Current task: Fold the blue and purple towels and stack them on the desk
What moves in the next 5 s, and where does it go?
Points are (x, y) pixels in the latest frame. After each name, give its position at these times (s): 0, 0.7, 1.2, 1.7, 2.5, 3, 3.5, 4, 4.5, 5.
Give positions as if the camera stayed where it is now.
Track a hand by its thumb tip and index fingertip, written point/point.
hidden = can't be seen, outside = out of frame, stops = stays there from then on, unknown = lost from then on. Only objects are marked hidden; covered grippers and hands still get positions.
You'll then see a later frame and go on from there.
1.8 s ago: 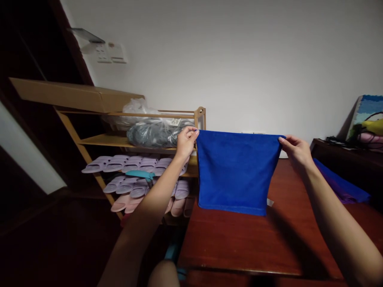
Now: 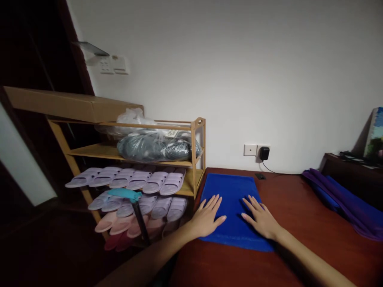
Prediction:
blue towel with white tag: (232, 206) (231, 197) (230, 189) stops
purple towel: (344, 200) (344, 200) (344, 200) (344, 200) (359, 205) (373, 204) outside outside outside outside
rolled blue towel: (327, 199) (327, 199) (327, 199) (327, 199) (334, 202) (338, 206) (345, 209) (338, 204) (345, 206) (345, 206)
left hand: (225, 216)/(224, 198) (227, 225)/(229, 207) (223, 210)/(222, 196) (221, 206)/(221, 195) (223, 206)/(221, 195) (222, 206)/(222, 195) (227, 209)/(228, 199) outside outside outside
right hand: (244, 213)/(243, 199) (242, 224)/(242, 206) (269, 206)/(267, 197) (351, 216)/(352, 219) (372, 226)/(355, 215) (367, 218)/(345, 204) outside (337, 225)/(331, 218) (308, 252)/(307, 233) (286, 226)/(295, 216)

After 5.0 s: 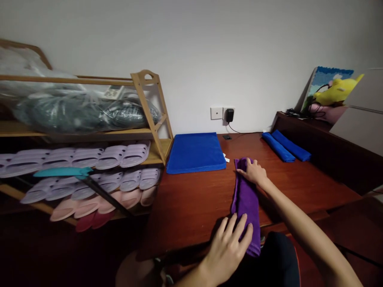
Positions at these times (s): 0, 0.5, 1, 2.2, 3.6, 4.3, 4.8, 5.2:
purple towel: (247, 203) (235, 199) (228, 205) (247, 198) (256, 196) (249, 196) (253, 195) (260, 201)
left hand: (242, 245)/(252, 227) (232, 240)/(243, 225) (218, 223)/(228, 207) (226, 196)/(224, 179) (227, 196)/(224, 180) (227, 196)/(224, 180) (229, 204)/(228, 184) (227, 217)/(227, 194)
right hand: (240, 169)/(247, 162) (233, 160)/(241, 148) (219, 168)/(225, 164) unknown

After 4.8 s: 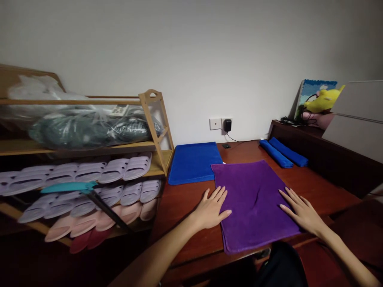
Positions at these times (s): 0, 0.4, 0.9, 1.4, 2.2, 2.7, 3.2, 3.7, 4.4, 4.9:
purple towel: (254, 203) (259, 206) (258, 206) (258, 207) (258, 206) (257, 206) (256, 214) (252, 218) (235, 212) (229, 202)
left hand: (232, 213)/(229, 193) (230, 226)/(229, 203) (213, 181)/(213, 181) (218, 185)/(222, 178) (217, 175)/(216, 173) (217, 170)/(217, 172) (197, 183)/(195, 184) (165, 189)/(162, 188) (156, 177)/(157, 178) (161, 170)/(160, 171)
right hand: (282, 208)/(281, 192) (243, 274)/(233, 239) (231, 269)/(225, 244) (227, 186)/(225, 189) (253, 180)/(252, 179) (268, 171)/(265, 168) unknown

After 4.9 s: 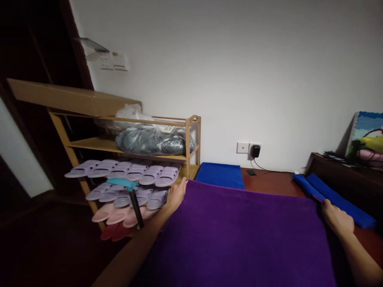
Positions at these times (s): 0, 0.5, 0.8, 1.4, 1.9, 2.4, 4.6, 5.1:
purple towel: (248, 242) (247, 239) (247, 239) (249, 243) (256, 244) (254, 246) (257, 245) (257, 245)
left hand: (187, 183)/(186, 183) (188, 187)/(187, 187) (190, 189)/(190, 188) (208, 198)/(208, 189) (229, 223)/(232, 205) (235, 241)/(239, 220) (186, 267)/(193, 238) (181, 268)/(189, 238)
right hand: (324, 205)/(323, 210) (315, 204)/(319, 208) (312, 203)/(315, 203) (292, 202)/(293, 198) (256, 190)/(255, 189) (247, 187)/(248, 189) outside/(355, 265) outside

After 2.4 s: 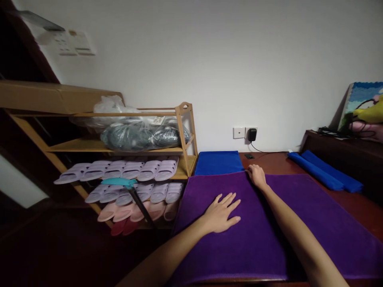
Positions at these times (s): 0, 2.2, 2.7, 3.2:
left hand: (240, 221)/(242, 201) (197, 249)/(200, 223) (192, 251)/(196, 224) unknown
right hand: (247, 170)/(247, 172) (353, 242)/(344, 223) (371, 268)/(349, 247) (338, 213)/(333, 201)

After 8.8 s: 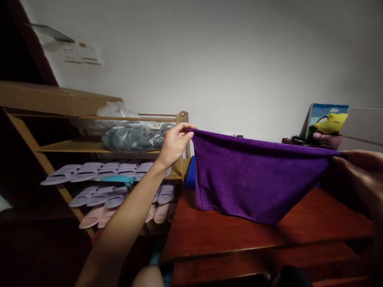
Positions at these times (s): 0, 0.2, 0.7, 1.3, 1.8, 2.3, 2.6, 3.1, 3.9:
purple towel: (251, 175) (250, 177) (249, 182) (247, 221) (236, 222) (232, 216) (234, 219) (231, 218) (231, 214)
left hand: (196, 134)/(196, 130) (195, 132)/(195, 129) (180, 131)/(179, 124) (182, 163)/(183, 157) (199, 173)/(199, 172) (198, 175)/(199, 174) (200, 176)/(203, 173) (223, 187)/(222, 178) (209, 234)/(215, 209)

